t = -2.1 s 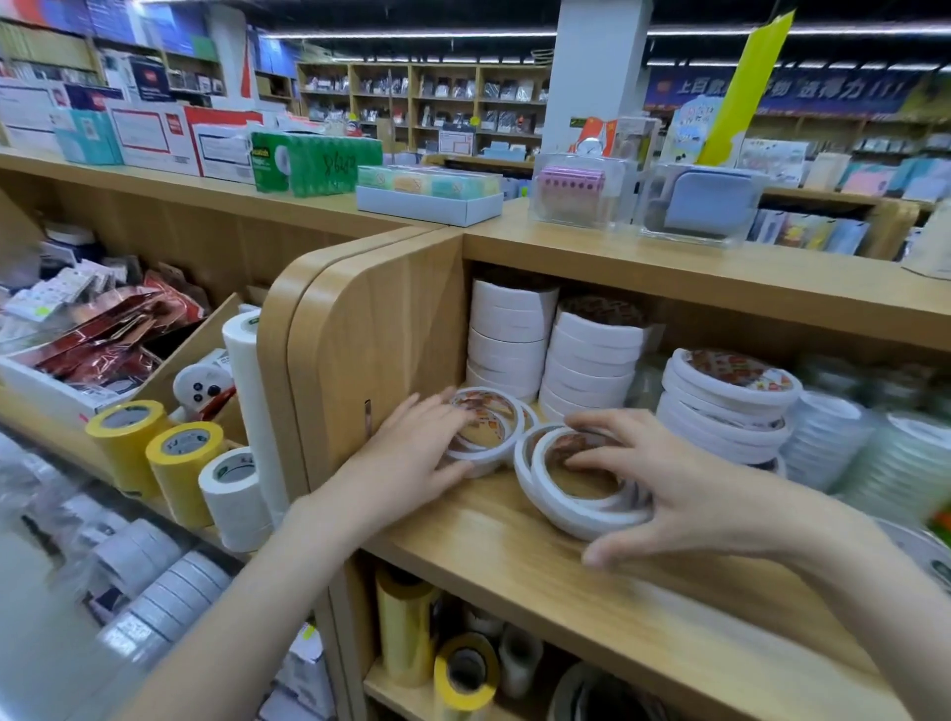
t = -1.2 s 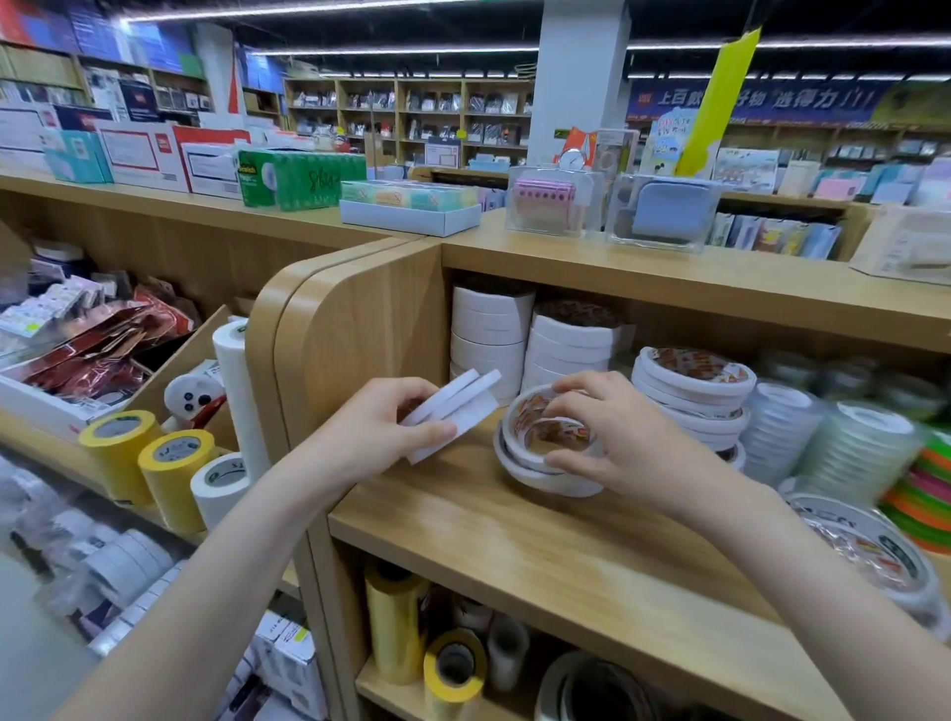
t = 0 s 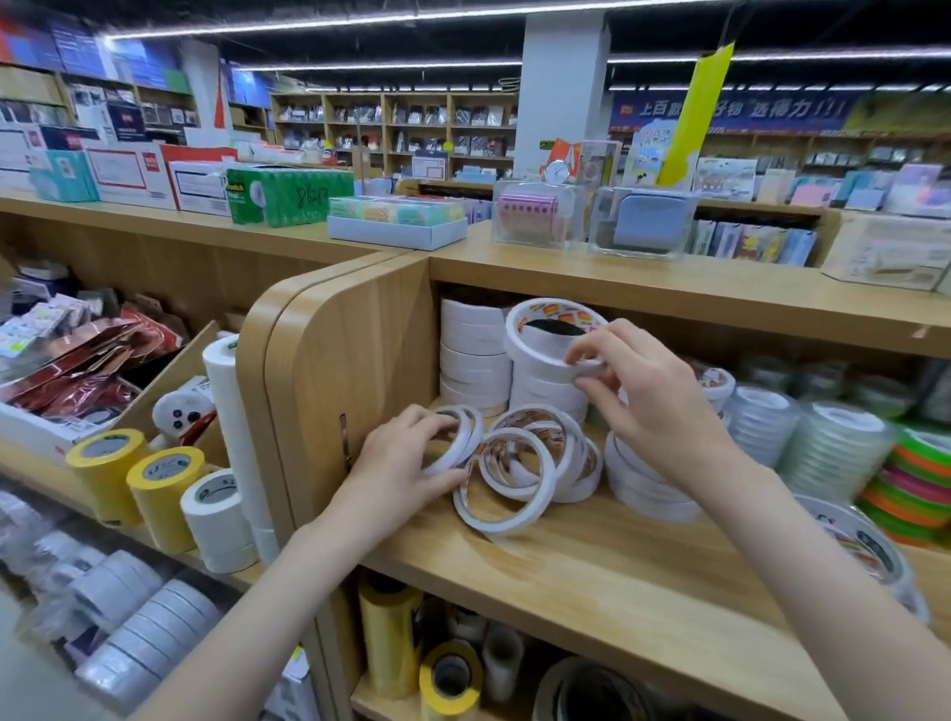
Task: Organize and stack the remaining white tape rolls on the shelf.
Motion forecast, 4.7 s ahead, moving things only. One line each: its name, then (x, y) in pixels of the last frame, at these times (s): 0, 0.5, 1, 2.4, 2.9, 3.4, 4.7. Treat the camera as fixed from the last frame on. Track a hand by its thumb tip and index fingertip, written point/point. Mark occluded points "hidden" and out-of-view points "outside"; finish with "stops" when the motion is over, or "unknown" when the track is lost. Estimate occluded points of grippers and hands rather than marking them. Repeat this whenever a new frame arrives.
small bunch of white tape rolls: (517, 467) (517, 467) (508, 468) (539, 406) (458, 415) (461, 412) (442, 412)
left hand: (469, 468)/(462, 415) (480, 448)/(479, 407) (471, 455)/(468, 449) (442, 469)/(458, 452) (426, 471)/(411, 420) (452, 451)/(420, 397) (418, 450)/(405, 409)
right hand: (577, 380)/(570, 362) (579, 344)/(574, 345) (511, 516)/(495, 490) (568, 445)/(594, 439) (472, 435)/(464, 402) (472, 425)/(477, 384) (460, 451)/(469, 376)

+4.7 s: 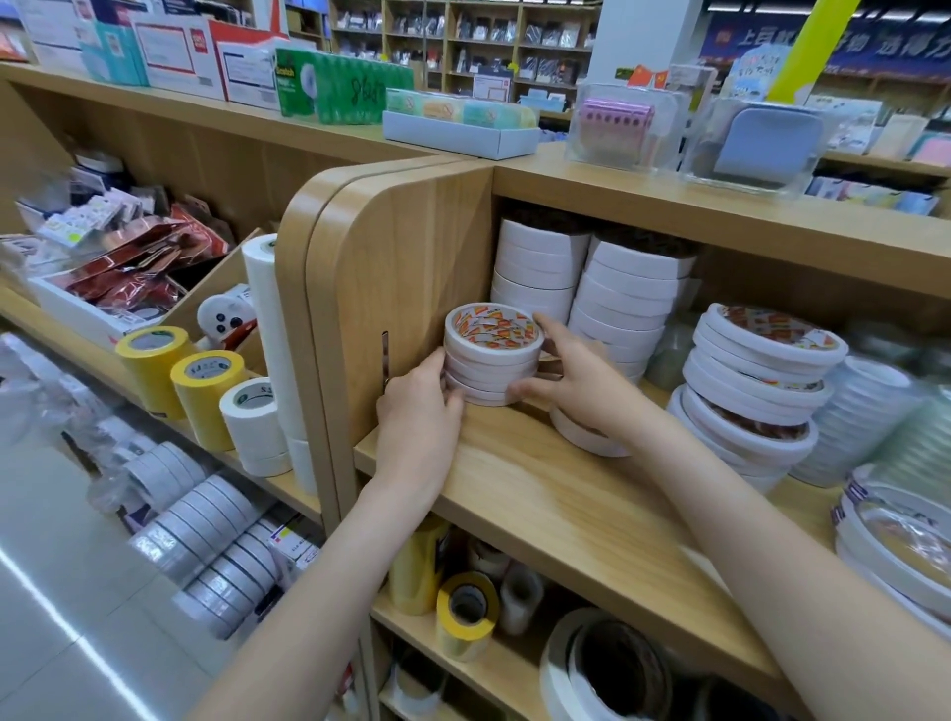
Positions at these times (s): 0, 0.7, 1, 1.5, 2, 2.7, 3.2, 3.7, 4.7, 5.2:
small bunch of white tape rolls: (492, 343) (495, 343) (496, 344) (496, 350) (496, 350) (496, 350) (496, 350) (488, 362) (493, 361) (500, 361)
short stack of white tape rolls: (590, 433) (590, 433) (590, 433) (599, 414) (585, 334) (497, 315) (497, 315) (496, 316) (497, 316) (506, 319)
left hand: (459, 383)/(449, 338) (472, 390)/(451, 346) (476, 382)/(454, 344) (485, 386)/(449, 312) (463, 382)/(450, 318) (467, 381)/(446, 316) (447, 384)/(448, 322) (457, 384)/(440, 309) (443, 391)/(436, 324) (494, 398)/(499, 340)
right hand: (504, 389)/(522, 311) (517, 390)/(528, 315) (516, 387)/(529, 313) (596, 393)/(589, 368) (601, 370)/(600, 362) (515, 333)/(540, 292) (499, 376)/(526, 317) (494, 373)/(529, 313) (493, 384)/(533, 335) (718, 448)/(737, 393)

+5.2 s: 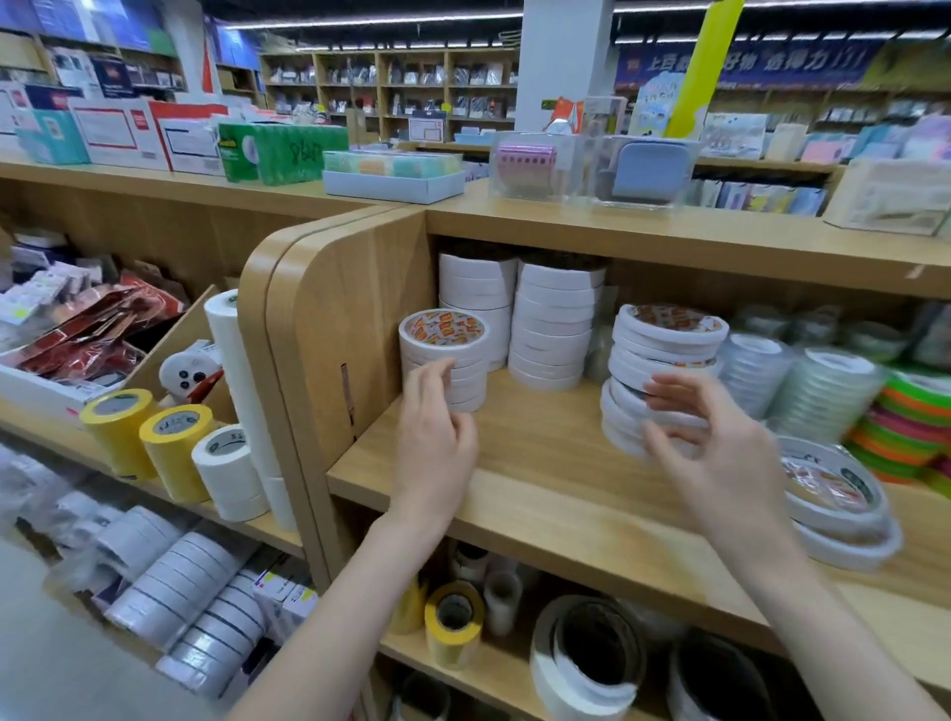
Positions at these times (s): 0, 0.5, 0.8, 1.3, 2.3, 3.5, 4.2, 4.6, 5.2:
stack of white tape rolls: (667, 346) (667, 350) (673, 352) (642, 349) (451, 300) stops
small stack of white tape rolls: (642, 416) (673, 417) (680, 415) (637, 408) (625, 400) stops
plastic-wrapped white tape roll: (825, 485) (825, 485) (825, 485) (825, 485) hidden hidden (760, 495) (724, 458) (763, 403)
white tape roll: (840, 543) (840, 543) (840, 543) (840, 543) (840, 543) (840, 543) (840, 543) (840, 543) (719, 457)
left hand: (450, 409)/(448, 358) (665, 454)/(610, 361) (695, 453)/(618, 363) (614, 431)/(575, 359) (440, 377)/(393, 315) (449, 392)/(431, 330) (738, 542)/(767, 472) (698, 493)/(700, 439) (666, 480)/(662, 469)
right hand: (635, 422)/(641, 374) (685, 391)/(681, 365) (695, 392)/(700, 378) (666, 385)/(696, 377) (468, 336)/(484, 258) (582, 325)/(584, 296) (813, 578)/(818, 532) (780, 486)/(774, 457) (816, 453)/(829, 420)

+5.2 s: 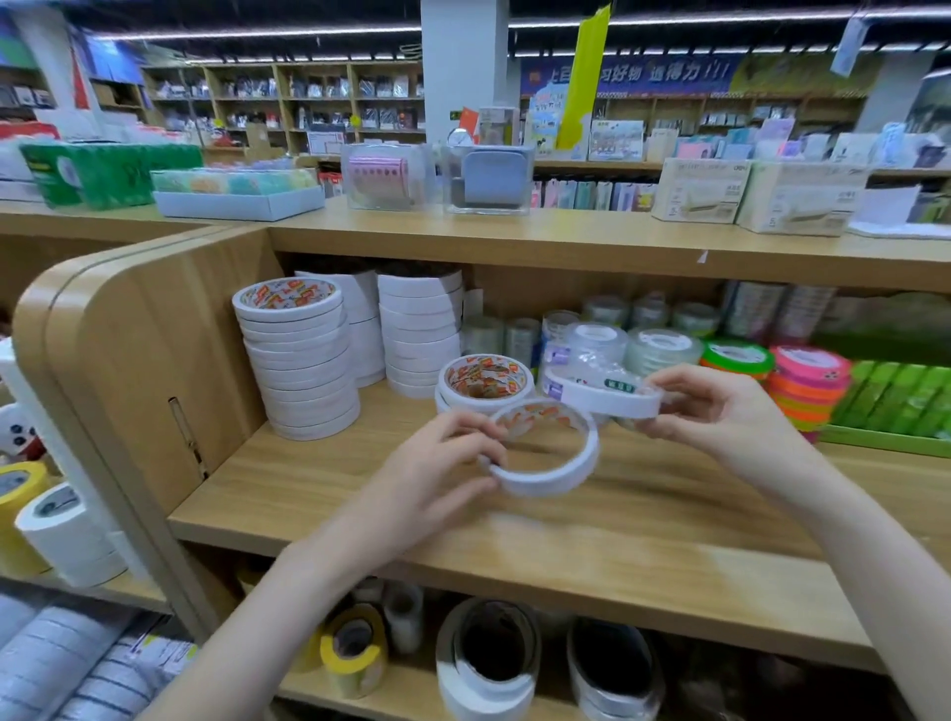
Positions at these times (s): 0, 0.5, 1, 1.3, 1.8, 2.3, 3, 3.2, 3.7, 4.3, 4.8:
small stack of white tape rolls: (484, 388) (484, 388) (484, 388) (484, 388) (484, 388) (484, 388) (484, 388) (484, 388) (461, 410) (473, 417) (474, 403)
plastic-wrapped white tape roll: (600, 388) (544, 355) (399, 323) (404, 357) (343, 283) (323, 268) (329, 263) stops
white tape roll: (541, 446) (457, 448) (457, 448) (457, 448) (457, 448) (457, 448) (457, 448) (457, 448) (452, 432) (465, 409) (460, 394)
left hand: (500, 474)/(504, 463) (424, 381)/(439, 345) (304, 345)/(308, 313) (330, 418)/(333, 395) (296, 341)/(290, 313) (298, 292)/(301, 260) (317, 278)/(308, 249) (313, 296)/(306, 272) (430, 471)/(424, 384) (461, 454)/(429, 360) (479, 444)/(444, 346)
right hand: (636, 428)/(638, 398) (571, 406)/(575, 368) (405, 369)/(422, 330) (410, 402)/(423, 361) (332, 305)/(366, 283) (345, 267)/(362, 242) (361, 270)/(350, 268) (419, 301)/(404, 306) (460, 388)/(456, 387) (495, 363)/(484, 368) (482, 424)/(480, 361)

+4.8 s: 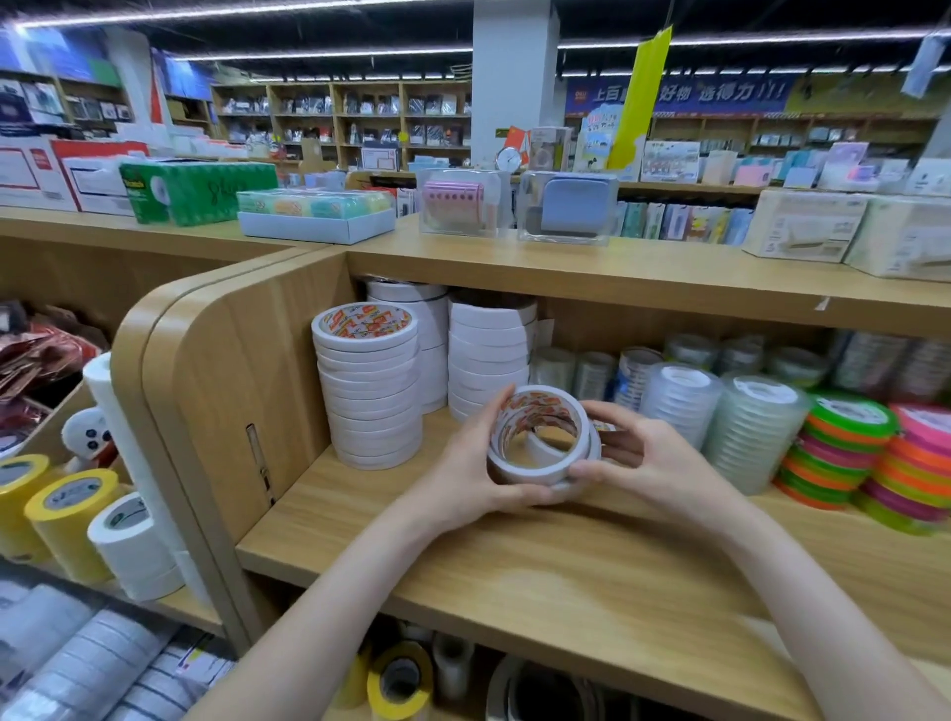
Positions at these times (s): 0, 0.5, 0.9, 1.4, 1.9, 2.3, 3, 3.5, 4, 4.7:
small stack of white tape rolls: (557, 449) (488, 470) (461, 480) (456, 486) (462, 479) stops
white tape roll: (538, 436) (480, 431) (459, 442) (455, 456) (462, 448) stops
white tape roll: hidden (584, 433) (565, 444) (445, 420) (454, 416) (458, 406) stops
left hand: (564, 495)/(520, 382) (497, 508)/(445, 398) (475, 493)/(407, 398) (470, 485)/(429, 419) (440, 471)/(427, 430) (435, 475)/(416, 417) (430, 460)/(423, 432) (438, 473)/(423, 429) (437, 473)/(423, 429) (440, 436)/(433, 410)
right hand: (569, 475)/(563, 402) (511, 500)/(508, 393) (572, 468)/(576, 455) (494, 435)/(484, 399) (472, 444)/(501, 401) (486, 441)/(490, 398) (477, 469)/(501, 410) (474, 484)/(498, 413) (470, 486)/(497, 413) (468, 438)/(490, 387)

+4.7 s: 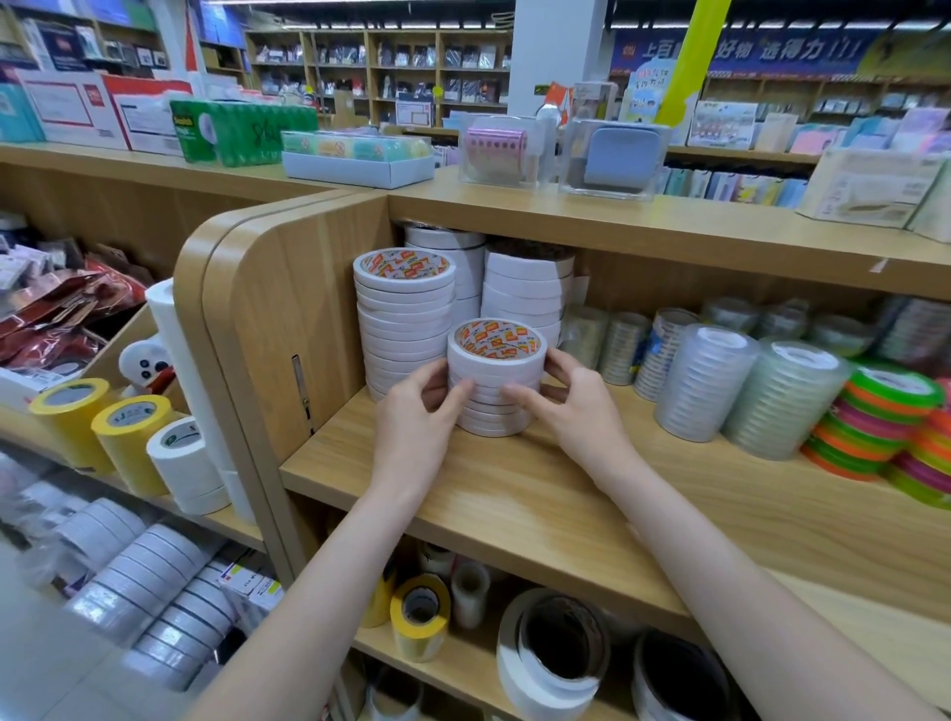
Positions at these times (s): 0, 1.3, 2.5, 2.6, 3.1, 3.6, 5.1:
white tape roll: (496, 351) (469, 355) (469, 355) (469, 355) (469, 355) (469, 355) (466, 363)
thin white tape roll: (404, 269) (402, 259) (494, 334) (494, 334) (499, 317) stops
left hand: (472, 379)/(466, 355) (399, 375)/(376, 287) (414, 375)/(373, 293) (413, 376)/(370, 291) (415, 369)/(354, 293) (424, 369)/(357, 294) (420, 403)/(359, 326)
right hand: (499, 383)/(522, 337) (422, 301)/(417, 292) (455, 293)/(437, 275) (434, 299)/(419, 288) (537, 331)/(523, 321) (517, 334)/(540, 297) (459, 366)/(542, 313)

